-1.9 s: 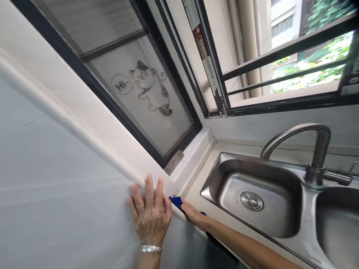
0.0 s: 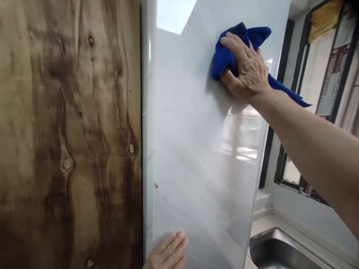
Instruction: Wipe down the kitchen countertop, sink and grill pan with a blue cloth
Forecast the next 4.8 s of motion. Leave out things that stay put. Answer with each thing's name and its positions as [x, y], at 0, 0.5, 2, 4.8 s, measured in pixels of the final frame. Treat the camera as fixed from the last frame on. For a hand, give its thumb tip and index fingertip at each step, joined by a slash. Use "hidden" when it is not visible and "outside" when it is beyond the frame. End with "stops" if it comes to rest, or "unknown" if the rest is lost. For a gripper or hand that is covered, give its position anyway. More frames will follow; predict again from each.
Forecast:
blue cloth: [240, 52] [210, 64] outside outside
left hand: [180, 261]/[186, 257] [179, 248]/[185, 243] [163, 241]/[147, 217] [164, 240]/[149, 216]
right hand: [230, 66]/[218, 69] [180, 82]/[171, 57] outside outside

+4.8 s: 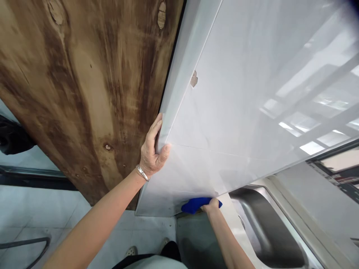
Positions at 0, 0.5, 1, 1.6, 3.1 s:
blue cloth: [199, 204] [238, 194] [216, 178] [164, 201] hidden
right hand: [207, 189]/[204, 189] [260, 192]/[257, 186] [194, 184]/[197, 168] [153, 209]/[141, 209] unknown

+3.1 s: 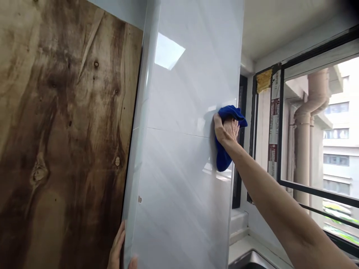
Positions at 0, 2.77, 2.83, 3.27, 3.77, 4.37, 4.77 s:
blue cloth: [227, 133] [230, 148] [230, 164] outside hidden hidden hidden
right hand: [216, 114]/[221, 114] [223, 146]/[228, 136] [230, 161]/[231, 151] outside unknown

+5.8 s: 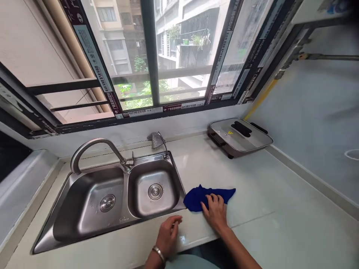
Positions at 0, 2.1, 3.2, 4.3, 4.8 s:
blue cloth: [205, 198] [167, 176] [166, 172] [136, 201] [137, 206]
left hand: [178, 222]/[182, 219] [173, 169]/[170, 169] [171, 173]/[169, 168] [142, 213]/[142, 211] unknown
right hand: [204, 201]/[206, 196] [232, 226]/[231, 217] stops

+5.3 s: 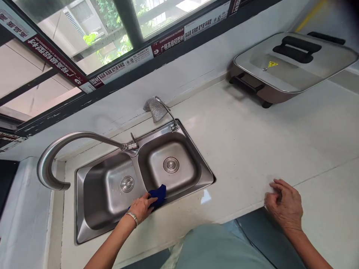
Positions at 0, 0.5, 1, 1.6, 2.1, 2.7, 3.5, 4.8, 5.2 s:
blue cloth: [158, 196] [158, 197] [199, 175] [194, 163] [178, 135] [178, 136] [181, 142] [182, 134] [178, 131]
left hand: [151, 207]/[157, 200] [167, 199]/[169, 196] [206, 186]/[210, 182] [197, 158]/[198, 156] [182, 131]/[180, 129] [187, 132]/[181, 129] [190, 139]/[186, 135] [186, 132]/[181, 126] [182, 136]/[178, 128]

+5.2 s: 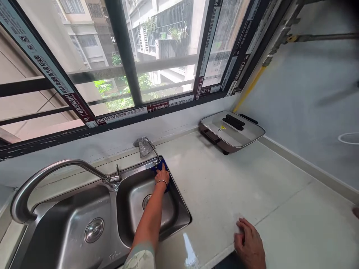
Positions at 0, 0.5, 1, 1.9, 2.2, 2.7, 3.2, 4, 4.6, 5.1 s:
blue cloth: [162, 167] [168, 201] [197, 197] [226, 205] [228, 196] [238, 208] [239, 207] [255, 214] [317, 207] [277, 166]
left hand: [165, 171]/[163, 164] [169, 188]/[172, 183] [188, 189]/[191, 179] [210, 193]/[206, 191] [211, 179]/[207, 178] [217, 196]/[213, 191] [218, 192]/[221, 188] [191, 201]/[186, 189] [199, 191]/[189, 178] [198, 193]/[188, 180]
right hand: [239, 232]/[237, 223] [238, 231]/[235, 222] [241, 230]/[235, 221] [253, 208]/[244, 212] [266, 197]/[252, 198] [271, 217]/[270, 228] [271, 224]/[265, 220] [230, 211]/[232, 196] [279, 188]/[294, 184] [254, 155]/[261, 151]

